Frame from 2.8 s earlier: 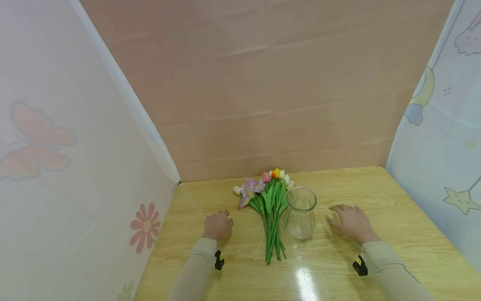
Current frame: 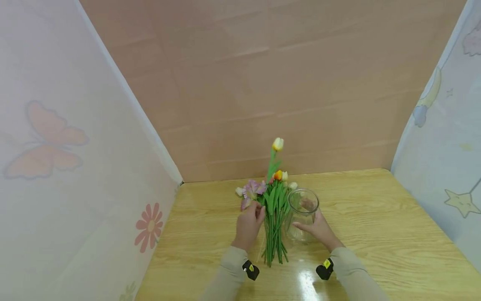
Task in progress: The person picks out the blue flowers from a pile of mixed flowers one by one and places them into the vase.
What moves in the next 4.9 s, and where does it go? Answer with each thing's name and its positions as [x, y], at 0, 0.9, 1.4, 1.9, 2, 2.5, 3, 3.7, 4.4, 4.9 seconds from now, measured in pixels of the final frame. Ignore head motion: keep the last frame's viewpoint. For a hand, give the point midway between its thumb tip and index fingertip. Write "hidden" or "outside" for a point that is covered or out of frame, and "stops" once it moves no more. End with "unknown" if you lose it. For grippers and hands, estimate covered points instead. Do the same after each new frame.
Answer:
cream-yellow tulip: [271, 171] [223, 204] stops
deep pink tulip: [271, 205] [271, 205] [271, 205] [271, 205] [271, 205] [271, 205] [270, 206] [270, 202] [240, 164] [225, 187]
left hand: [266, 210] [224, 224] [224, 225] [267, 217] [275, 222] [276, 238] [276, 239] [273, 218] [245, 195] [228, 211]

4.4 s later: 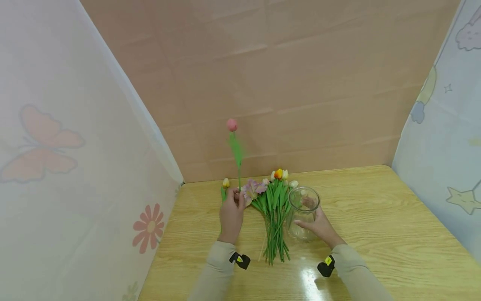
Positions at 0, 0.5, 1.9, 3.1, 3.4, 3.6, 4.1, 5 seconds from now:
deep pink tulip: [239, 163] [225, 187] [230, 205] stops
pale peach tulip: [270, 207] [270, 207] [270, 207] [270, 207] [270, 205] [269, 203] [266, 196] [221, 170]
left hand: [245, 195] [228, 211] [245, 217] [276, 239] [279, 227] [276, 219] [270, 210] [228, 202]

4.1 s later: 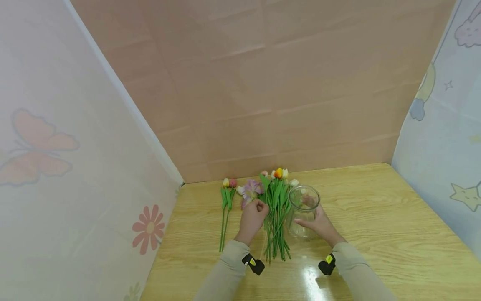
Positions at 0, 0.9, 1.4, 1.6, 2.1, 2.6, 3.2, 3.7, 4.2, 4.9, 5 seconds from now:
pale peach tulip: [266, 195] [221, 170] [215, 200] [216, 204] stops
white and pink tulip: hidden hidden hidden hidden hidden hidden hidden [271, 207] [268, 201] [247, 166] [238, 167]
left hand: [270, 209] [228, 202] [218, 218] [218, 222] [218, 228] [231, 218] [272, 234] [271, 232] [271, 214] [249, 197] [241, 198]

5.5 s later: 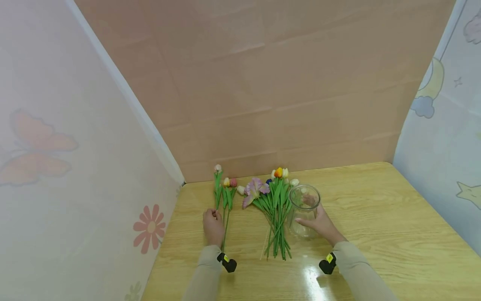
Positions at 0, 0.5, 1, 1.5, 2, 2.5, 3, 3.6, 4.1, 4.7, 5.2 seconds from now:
large lilac flower: [256, 191] [256, 191] [256, 191] [256, 191] [256, 191] [255, 191] [235, 175] [209, 178] [209, 191] stops
left hand: [220, 214] [221, 225] [223, 224] [257, 216] [268, 222] [271, 224] [254, 205] [209, 208] [208, 217] [211, 217] [263, 212]

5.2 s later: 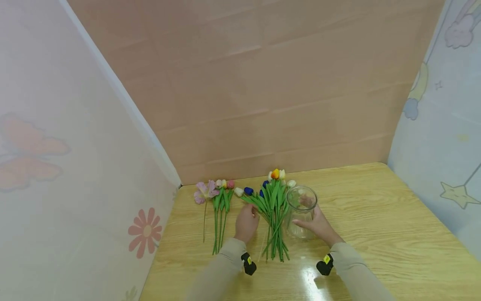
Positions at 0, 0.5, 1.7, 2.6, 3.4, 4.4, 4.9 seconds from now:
orange tulip: [274, 197] [274, 197] [273, 195] [223, 175] [222, 202] stops
left hand: [260, 214] [274, 233] [276, 227] [234, 203] [222, 219] [271, 223] [282, 238]

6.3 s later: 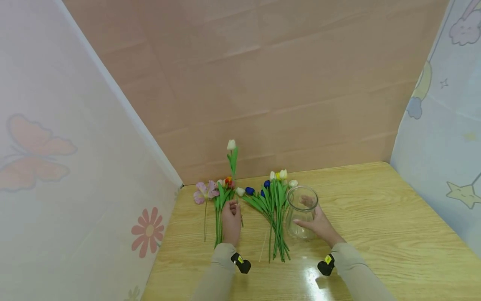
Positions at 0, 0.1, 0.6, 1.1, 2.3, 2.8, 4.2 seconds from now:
white tulip: [234, 171] [230, 179] [230, 201] stops
light blue tulip: hidden hidden hidden hidden [272, 207] [267, 201] [216, 192]
left hand: [242, 205] [239, 209] [234, 222] [232, 223] [275, 237] [267, 222] [219, 209]

